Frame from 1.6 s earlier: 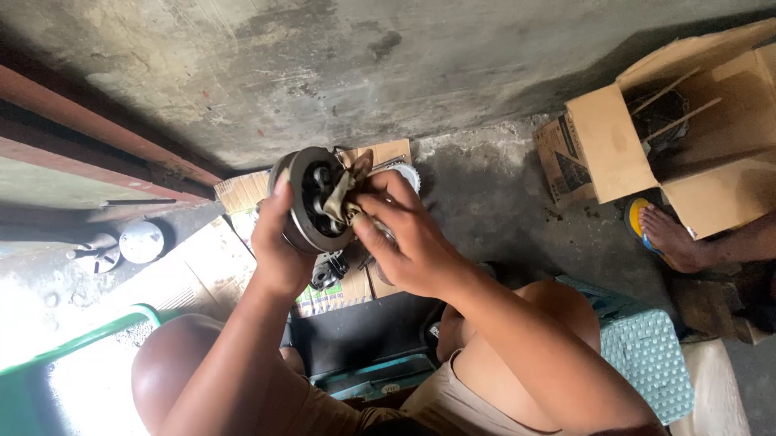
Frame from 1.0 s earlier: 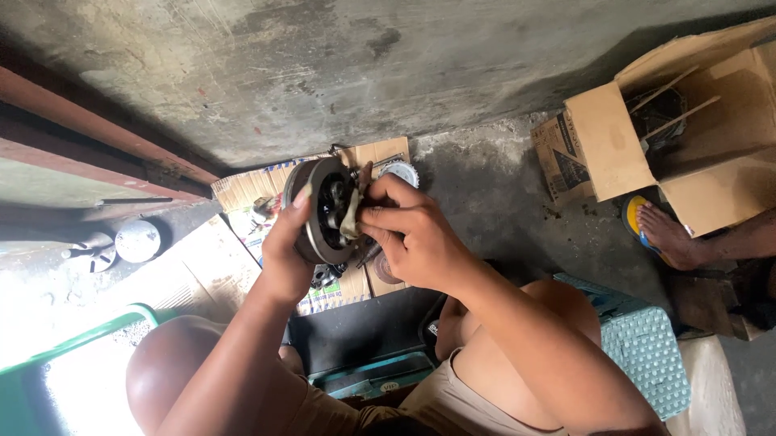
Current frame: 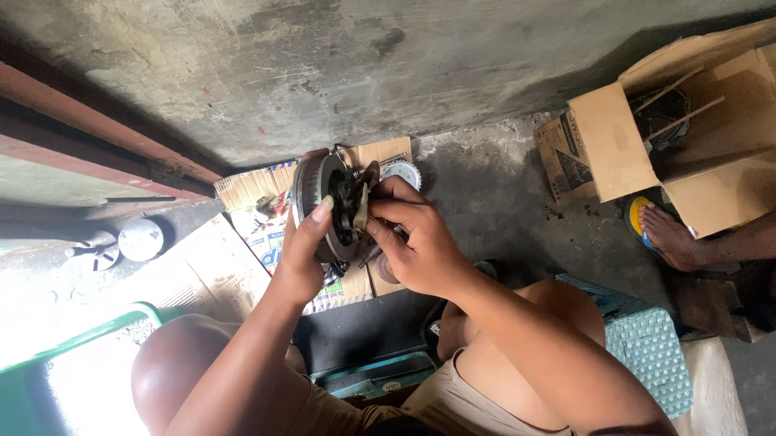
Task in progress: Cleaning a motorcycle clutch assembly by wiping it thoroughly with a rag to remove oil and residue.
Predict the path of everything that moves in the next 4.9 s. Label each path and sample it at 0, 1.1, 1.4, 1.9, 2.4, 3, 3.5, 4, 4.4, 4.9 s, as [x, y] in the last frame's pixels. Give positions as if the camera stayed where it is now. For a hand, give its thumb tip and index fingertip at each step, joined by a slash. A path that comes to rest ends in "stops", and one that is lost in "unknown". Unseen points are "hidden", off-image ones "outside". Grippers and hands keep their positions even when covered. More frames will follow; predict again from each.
oil-stained beige rag: [363, 201] [369, 201] [370, 202] [370, 202] [361, 202] [365, 196] [355, 195] [356, 190] [357, 211] [363, 185]
left hand: [332, 185]/[330, 149] [352, 189]/[322, 147] [341, 189]/[310, 155] [345, 190]/[314, 152] [306, 195]/[338, 165] [313, 188]/[347, 171] [282, 183]/[322, 153] [282, 192]/[318, 166] [296, 202]/[326, 177] [284, 190]/[320, 147]
right hand: [367, 215]/[355, 225] [372, 216]/[365, 231] [374, 215]/[367, 229] [374, 215]/[366, 228] [373, 217]/[362, 227] [372, 210]/[356, 223] [368, 213]/[359, 208] [370, 215]/[358, 211] [371, 219]/[363, 226] [374, 209]/[357, 201]

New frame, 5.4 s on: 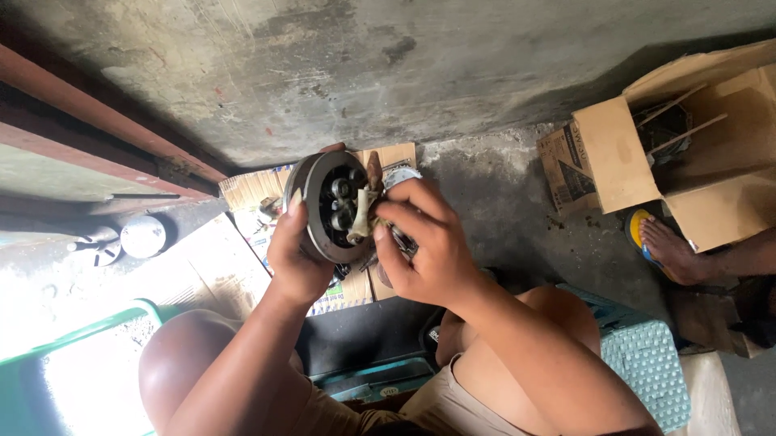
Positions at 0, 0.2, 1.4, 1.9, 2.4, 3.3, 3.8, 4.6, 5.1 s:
round metal clutch assembly: [330, 206] [332, 204] [344, 216] [333, 205] [344, 215] [357, 221] [349, 228] [339, 224] [335, 213]
oil-stained beige rag: [365, 205] [397, 167] [380, 177] [367, 197] [369, 179] [402, 176] [377, 202] [377, 196] [384, 187]
left hand: [289, 190]/[324, 155] [281, 190]/[326, 148] [303, 204]/[339, 178] [326, 192]/[365, 174] [351, 205]/[347, 151] [373, 233]/[360, 152] [326, 209]/[369, 189] [288, 213]/[349, 159] [284, 202]/[324, 162]
right hand: [378, 222]/[375, 220] [405, 196]/[391, 190] [383, 197]/[371, 175] [363, 230]/[351, 221] [375, 217]/[357, 193] [410, 174]/[400, 174] [385, 219]/[382, 215] [379, 209]/[375, 193] [382, 198]/[378, 207]

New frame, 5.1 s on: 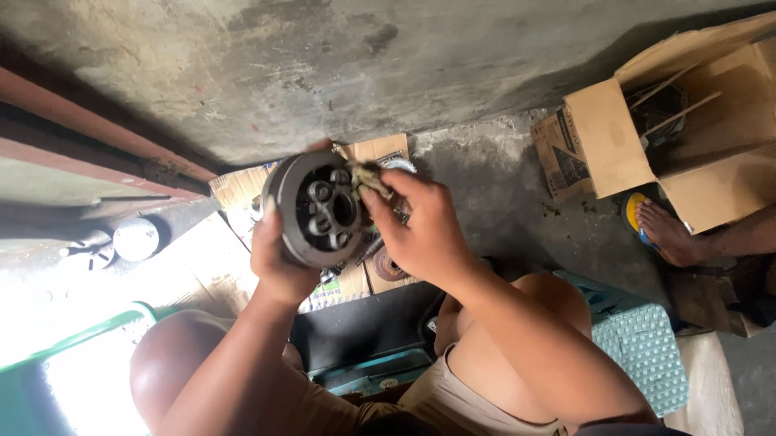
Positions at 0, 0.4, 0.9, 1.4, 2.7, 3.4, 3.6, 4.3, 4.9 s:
round metal clutch assembly: [318, 208] [296, 198] [282, 194] [297, 200] [326, 207] [323, 214] [329, 210] [335, 214] [329, 230]
oil-stained beige rag: [367, 179] [357, 194] [321, 189] [321, 203] [354, 166] [344, 193] [355, 190] [371, 212] [365, 183]
left hand: [264, 199]/[305, 156] [232, 195]/[268, 148] [226, 188]/[282, 150] [266, 192]/[303, 163] [316, 179]/[332, 163] [325, 201]/[310, 140] [342, 218]/[312, 145] [354, 225]/[325, 148] [278, 227]/[326, 193]
right hand: [365, 191]/[362, 200] [361, 203]/[357, 220] [341, 222]/[321, 212] [337, 221]/[312, 224] [360, 170]/[362, 184] [350, 212]/[349, 217] [360, 200]/[365, 212] [366, 217]/[351, 201] [391, 198]/[372, 191]

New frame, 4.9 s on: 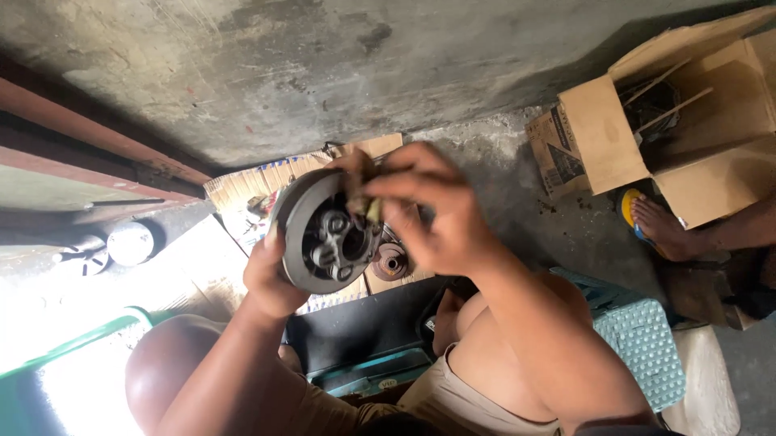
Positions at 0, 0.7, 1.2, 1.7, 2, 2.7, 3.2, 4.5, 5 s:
round metal clutch assembly: [325, 231] [332, 243] [331, 252] [325, 237] [311, 221] [308, 214] [294, 199] [296, 206] [286, 195]
oil-stained beige rag: [359, 184] [374, 211] [369, 218] [368, 206] [365, 211] [362, 210] [343, 216] [346, 219] [341, 213]
left hand: [272, 230]/[321, 194] [276, 206]/[358, 195] [283, 204]/[365, 205] [259, 195]/[345, 177] [236, 185]/[331, 163] [231, 191]/[302, 158] [220, 195]/[265, 153] [249, 208]/[269, 168] [237, 199]/[283, 165]
right hand: [386, 199]/[366, 192] [384, 229]/[362, 204] [378, 236]/[361, 217] [365, 206]/[362, 197] [362, 225]/[351, 203] [360, 206]/[372, 205] [340, 220]/[345, 206] [347, 216]/[349, 216] [342, 218]/[352, 216]

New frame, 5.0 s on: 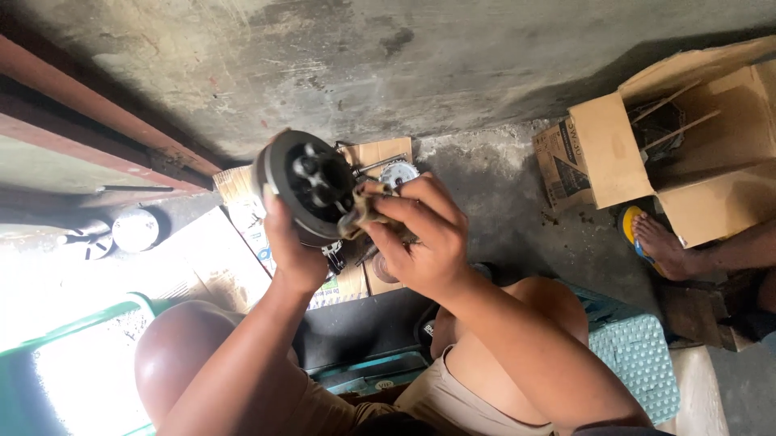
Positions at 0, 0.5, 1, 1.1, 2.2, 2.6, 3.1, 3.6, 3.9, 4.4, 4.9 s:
round metal clutch assembly: [306, 188] [330, 198] [344, 209] [348, 211] [344, 220] [338, 229] [351, 237] [324, 209] [333, 208] [323, 197] [298, 182]
oil-stained beige rag: [361, 207] [360, 219] [396, 186] [400, 199] [409, 174] [382, 223] [400, 227] [378, 209] [382, 208] [375, 195] [348, 203]
left hand: [259, 188]/[304, 159] [341, 207]/[320, 132] [345, 225]/[351, 138] [347, 234]/[350, 140] [340, 261]/[353, 142] [287, 193]/[353, 167] [285, 190]/[360, 176] [251, 175]/[344, 150] [271, 176]/[340, 159] [255, 195]/[296, 159] [241, 189]/[276, 151]
right hand: [361, 213]/[371, 211] [361, 221]/[365, 231] [411, 169]/[400, 172] [407, 182]/[391, 173] [420, 160]/[396, 162] [397, 216]/[368, 198] [389, 222]/[403, 214] [381, 207]/[372, 198] [376, 206]/[387, 197] [378, 191]/[376, 200] [356, 205]/[340, 186]

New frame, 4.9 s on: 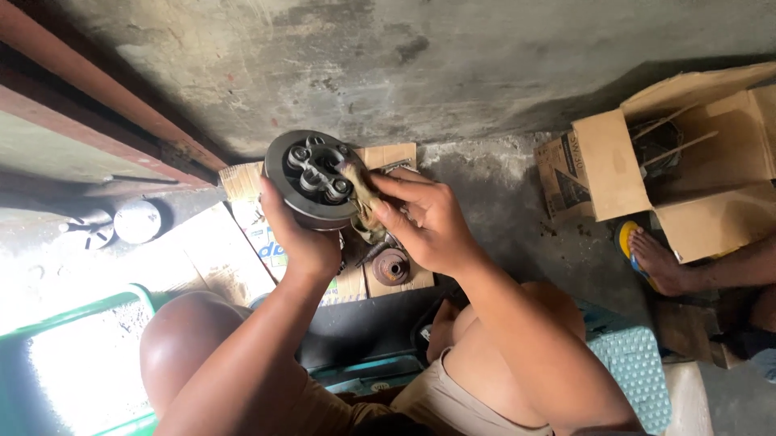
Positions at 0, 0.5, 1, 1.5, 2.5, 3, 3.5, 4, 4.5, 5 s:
round metal clutch assembly: [312, 178] [312, 186] [308, 189] [317, 200] [316, 190] [321, 199] [335, 192] [351, 196] [363, 203] [366, 210]
oil-stained beige rag: [363, 200] [358, 190] [361, 222] [378, 237] [365, 227] [371, 236] [375, 223] [380, 231] [392, 218] [393, 223]
left hand: [257, 182]/[291, 147] [290, 195]/[305, 156] [263, 200]/[285, 146] [297, 219]/[323, 171] [308, 205]/[326, 165] [303, 226]/[337, 172] [352, 208]/[334, 139] [357, 202]/[341, 142] [375, 230]/[359, 144] [374, 239]/[361, 150]
right hand: [371, 202]/[356, 184] [369, 204]/[360, 190] [365, 212]/[359, 195] [351, 226]/[365, 217] [366, 193]/[374, 200] [367, 220]/[376, 217] [371, 221]/[371, 201] [381, 217]/[379, 226] [396, 214]/[401, 195] [398, 217]/[406, 219]

